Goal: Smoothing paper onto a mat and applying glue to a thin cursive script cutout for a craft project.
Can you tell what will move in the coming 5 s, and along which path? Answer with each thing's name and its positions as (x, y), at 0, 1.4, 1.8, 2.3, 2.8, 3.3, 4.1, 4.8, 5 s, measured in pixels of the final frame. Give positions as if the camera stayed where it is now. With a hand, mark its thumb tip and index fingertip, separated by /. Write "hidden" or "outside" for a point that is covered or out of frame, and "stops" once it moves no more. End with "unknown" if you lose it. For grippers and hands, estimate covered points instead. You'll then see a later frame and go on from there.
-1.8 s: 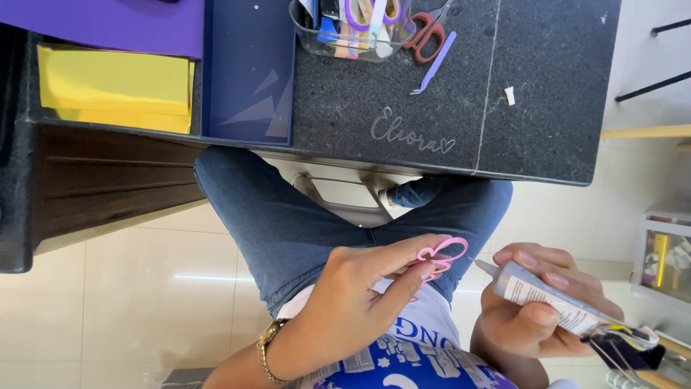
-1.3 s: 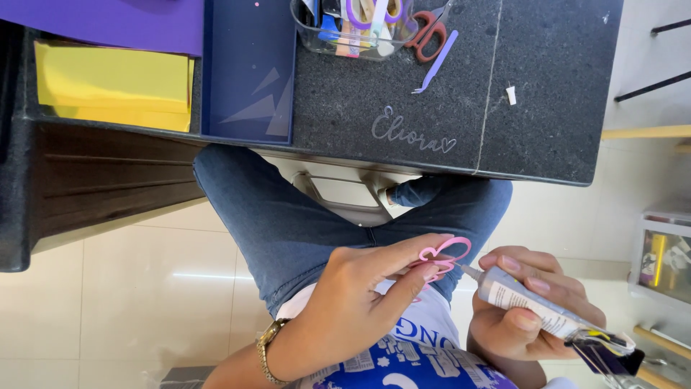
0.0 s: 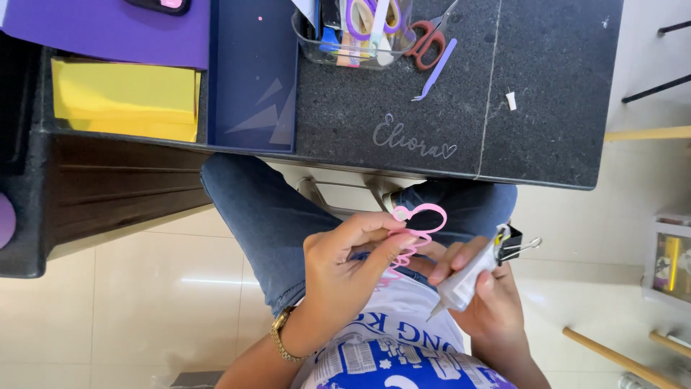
pink cursive name cutout: (407, 246) (450, 281) (452, 284) stops
glue tube with binder clip: (472, 272) (572, 316) (559, 315) (549, 320) (544, 326) (530, 327) (536, 330) (562, 319) (565, 315)
left hand: (409, 239)/(402, 228) (445, 292)/(435, 276) (446, 296)/(438, 277) stops
right hand: (482, 274)/(455, 267) (565, 329)/(573, 294) (545, 325)/(556, 292) (536, 332)/(547, 295) (534, 342)/(544, 302) (523, 339)/(528, 304) (527, 342)/(536, 306) (553, 329)/(563, 296) (556, 323)/(567, 294)

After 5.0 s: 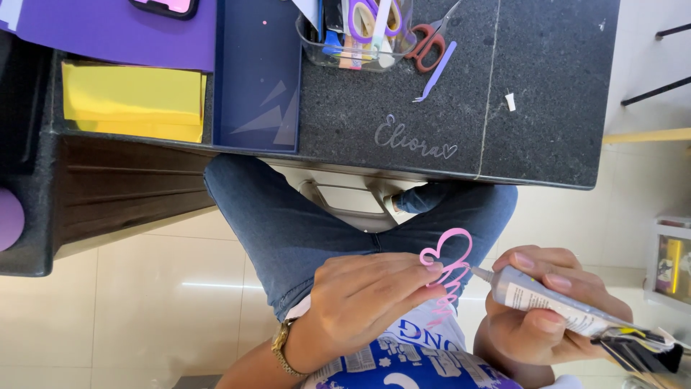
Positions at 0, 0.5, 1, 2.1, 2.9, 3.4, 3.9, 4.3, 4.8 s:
pink cursive name cutout: (449, 282) (448, 283) (446, 282) (445, 287) (441, 280) (437, 275) (439, 280) (434, 274) (434, 275)
glue tube with binder clip: (561, 309) (569, 313) (564, 312) (543, 326) (547, 323) (544, 324) (538, 327) (521, 327) (520, 329)
left hand: (445, 292)/(435, 271) (440, 292)/(433, 271) (438, 288)/(429, 268) (437, 284)/(426, 263) (434, 281)/(423, 263) (429, 278)/(418, 260) stops
right hand: (553, 316)/(564, 288) (563, 323)/(572, 291) (558, 325)/(565, 291) (532, 335)/(538, 303) (535, 332)/(546, 297) (533, 338)/(543, 301) (527, 336)/(529, 300) (513, 333)/(515, 302) (516, 338)/(518, 304)

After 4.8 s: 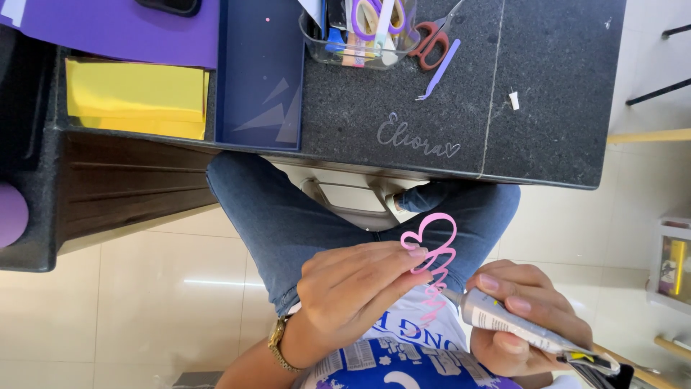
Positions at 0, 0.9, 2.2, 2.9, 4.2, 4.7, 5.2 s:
pink cursive name cutout: (436, 273) (410, 234) (380, 236) (408, 260) (414, 274) stops
glue tube with binder clip: (523, 328) (463, 307) (427, 282) (553, 276) (526, 332) stops
left hand: (428, 274)/(416, 256) (405, 245)/(393, 232) (392, 262)/(401, 244) (409, 286)/(429, 248) (422, 308)/(439, 254) stops
right hand: (518, 337)/(520, 303) (470, 312)/(437, 304) (436, 287)/(396, 276) (581, 289)/(536, 263) (525, 336)/(519, 304) (527, 332)/(523, 305) (535, 334)/(526, 300)

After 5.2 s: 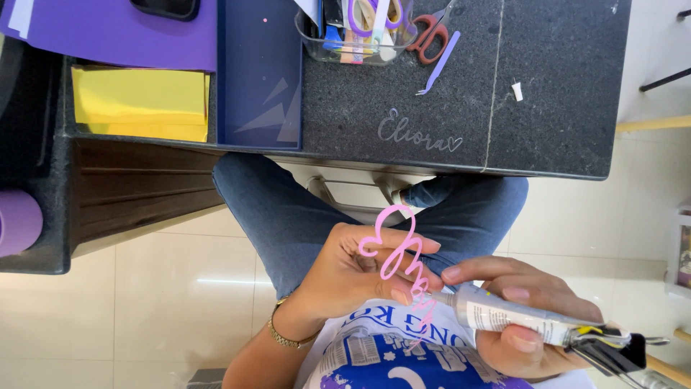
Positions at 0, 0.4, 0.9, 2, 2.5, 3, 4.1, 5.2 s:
pink cursive name cutout: (410, 267) (410, 267) (408, 262) (408, 255) (406, 255) (405, 254) (403, 250) (402, 246)
left hand: (415, 303)/(433, 248) (417, 302)/(434, 249) (415, 295)/(431, 245) (413, 282)/(428, 238) (412, 280)/(426, 237) (411, 281)/(424, 236) (409, 275)/(420, 232) (410, 270)/(419, 228)

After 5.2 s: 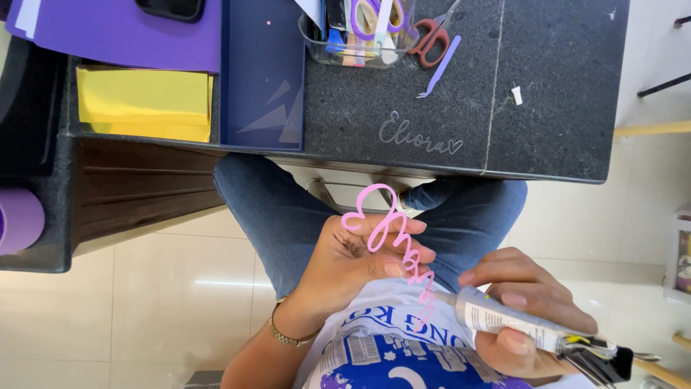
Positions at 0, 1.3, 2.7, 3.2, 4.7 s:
pink cursive name cutout: (403, 246) (399, 243) (400, 244) (393, 241) (387, 237)
left hand: (411, 269)/(420, 229) (407, 266)/(417, 227) (408, 268)/(418, 230) (404, 263)/(410, 225) (391, 258)/(403, 219)
right hand: (519, 329)/(516, 300) (510, 340)/(510, 309) (530, 334)/(526, 298) (537, 346)/(536, 307) (523, 349)/(522, 314)

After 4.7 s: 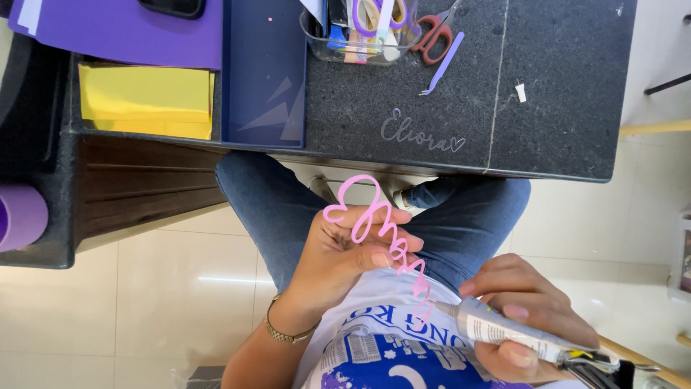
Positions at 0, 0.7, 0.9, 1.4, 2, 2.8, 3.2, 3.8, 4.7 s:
pink cursive name cutout: (389, 236) (345, 234) (351, 238) (365, 237) (352, 261) (359, 276) (360, 276) (362, 275) (356, 270)
glue tube with binder clip: (518, 337) (475, 312) (464, 302) (472, 303) (466, 301) (542, 310) (550, 313) (544, 316) (543, 324)
left hand: (392, 257)/(404, 218) (362, 252)/(358, 206) (365, 256)/(360, 213) (366, 306)/(389, 231) (414, 293)/(413, 249) (422, 322)/(428, 266) (421, 322)/(427, 265) (422, 321)/(427, 265) (417, 316)/(422, 259)
right hand: (524, 350)/(524, 315) (485, 300)/(434, 296) (473, 298)/(422, 280) (482, 295)/(426, 280) (481, 298)/(428, 287) (555, 335)/(520, 279) (563, 332)/(523, 280) (551, 331)/(513, 280) (553, 342)/(515, 290)

